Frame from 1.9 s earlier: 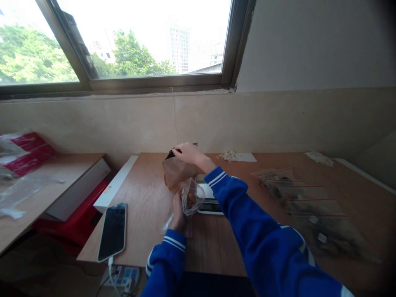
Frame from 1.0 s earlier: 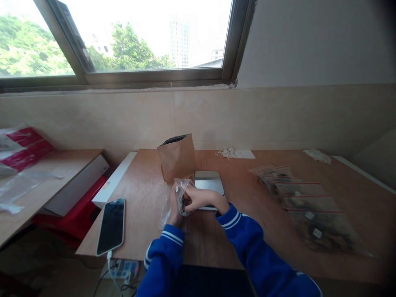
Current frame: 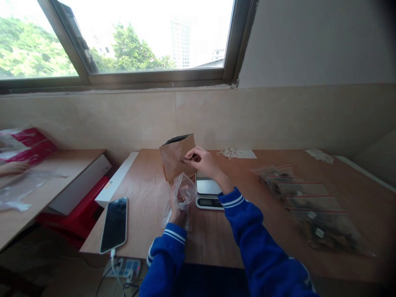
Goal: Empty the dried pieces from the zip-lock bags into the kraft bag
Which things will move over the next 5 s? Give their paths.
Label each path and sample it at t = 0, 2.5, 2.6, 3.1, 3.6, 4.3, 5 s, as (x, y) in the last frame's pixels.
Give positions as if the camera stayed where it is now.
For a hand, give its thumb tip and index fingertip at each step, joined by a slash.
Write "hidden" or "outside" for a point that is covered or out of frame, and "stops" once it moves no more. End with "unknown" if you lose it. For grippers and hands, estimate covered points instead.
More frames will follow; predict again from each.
clear zip-lock bag: (184, 191) hidden (185, 191) (185, 192) (193, 189) (199, 191) (202, 189)
right hand: (183, 160)/(186, 159) (165, 131)/(166, 137) (167, 128)/(167, 132) (188, 138)/(182, 141) (188, 201)/(181, 192) (188, 201)/(181, 188) (193, 194)/(192, 191)

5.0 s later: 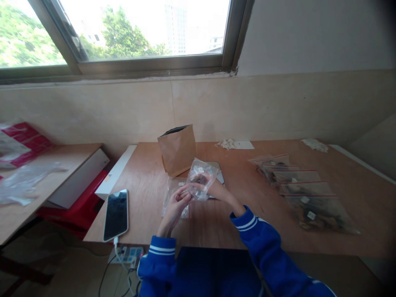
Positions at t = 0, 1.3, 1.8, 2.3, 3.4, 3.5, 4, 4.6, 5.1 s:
brown kraft paper bag: (177, 150) (177, 150) (177, 150) (177, 150) (177, 150) (177, 150) (177, 150) (177, 150) (180, 161)
clear zip-lock bag: (201, 179) (200, 180) (192, 177) (181, 176) (181, 187) (182, 183) (175, 188) stops
small dark dried pieces: (199, 179) (192, 184) (192, 184) (190, 182) (189, 191) (191, 189) (191, 147) (171, 134) hidden
left hand: (192, 195)/(192, 186) (186, 188)/(184, 185) (174, 187)/(174, 185) (169, 190)/(167, 188) (173, 194)/(172, 189) (172, 192)/(171, 189) (166, 196)/(163, 195) stops
right hand: (192, 184)/(191, 181) (185, 185)/(184, 186) (185, 183)/(182, 186) (189, 180)/(189, 185) (184, 191)/(180, 193) (186, 188)/(184, 190) (189, 148)/(184, 151) (174, 134)/(169, 135) (180, 153)/(189, 155)

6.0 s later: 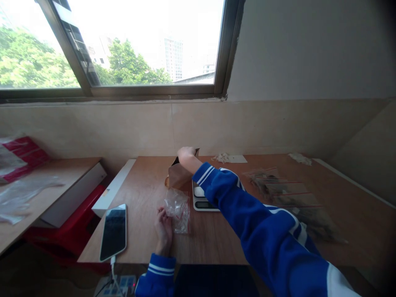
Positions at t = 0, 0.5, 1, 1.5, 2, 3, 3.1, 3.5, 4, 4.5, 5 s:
brown kraft paper bag: (179, 173) (178, 174) (178, 171) (178, 167) (180, 162) stops
clear zip-lock bag: (175, 204) (175, 204) (175, 205) (178, 203) (179, 205) (205, 211) (205, 210) (178, 201) (186, 208) (190, 210) (192, 209)
left hand: (165, 209)/(163, 209) (165, 209)/(163, 209) (165, 210)/(163, 211) (166, 210)/(164, 209) (169, 209)/(166, 209) (201, 217)/(201, 217) (202, 216)/(202, 220) (177, 206)/(179, 215) (186, 209)/(182, 217) (184, 208)/(180, 213) (191, 210)/(186, 214)
right hand: (184, 162)/(182, 160) (182, 159)/(180, 160) (177, 154)/(179, 156) (173, 156)/(178, 154) (197, 170)/(195, 173) (211, 216)/(209, 217) (208, 217)/(207, 220) (220, 212)/(213, 214) (197, 228)/(199, 223) (213, 216)/(208, 223) (205, 221)/(201, 223)

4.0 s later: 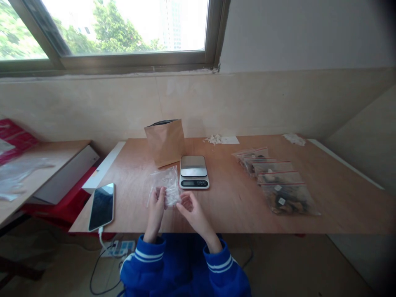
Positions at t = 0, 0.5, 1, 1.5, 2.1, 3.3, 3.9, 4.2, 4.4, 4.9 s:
clear zip-lock bag: (166, 186) (168, 188) (170, 187) (179, 190) (182, 199) (166, 188) (159, 187) stops
clear zip-lock bag: (290, 200) (290, 200) (290, 200) (290, 200) (290, 200) (292, 199) (213, 194) (183, 186) (170, 181) (168, 183)
left hand: (167, 187)/(165, 194) (165, 186)/(163, 190) (171, 187)/(169, 191) (175, 190)/(173, 194) (176, 194)/(174, 199) (172, 188)/(172, 178) (193, 197)/(198, 193) (184, 189)/(182, 194) (180, 188)/(182, 192) (177, 188)/(180, 195)
right hand: (176, 204)/(180, 199) (192, 193)/(188, 199) (185, 198)/(182, 199) (185, 195)/(187, 193) (197, 172)/(194, 176) (288, 208)/(292, 207) (231, 182)/(227, 184) (199, 183)/(205, 179) (181, 192)/(180, 188) (181, 189)/(178, 192)

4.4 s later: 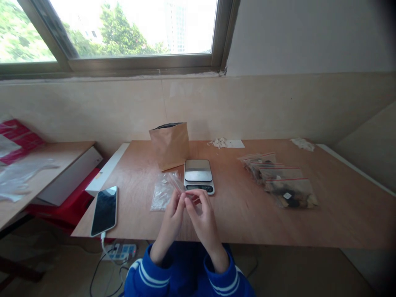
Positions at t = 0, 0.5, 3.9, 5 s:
clear zip-lock bag: (178, 188) (175, 190) (169, 176) (169, 175)
brown and tan dried pieces: hidden hidden (176, 137) (161, 130)
left hand: (187, 195)/(188, 198) (184, 195)/(186, 202) (158, 176)/(169, 176) (158, 176)/(166, 179)
right hand: (187, 199)/(186, 195) (188, 196)/(184, 199) (172, 138)/(171, 134) (163, 134)/(162, 131)

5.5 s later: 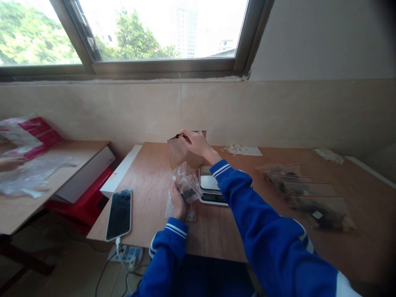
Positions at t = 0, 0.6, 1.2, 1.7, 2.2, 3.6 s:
clump of black dried pieces: (189, 193) (189, 193) (190, 195) (192, 196) (190, 195) (195, 141)
right hand: (182, 138)/(179, 136) (180, 136)/(183, 139) (187, 179)/(180, 178) (184, 177)/(184, 183) (185, 193)/(182, 188) (197, 140)/(196, 137)

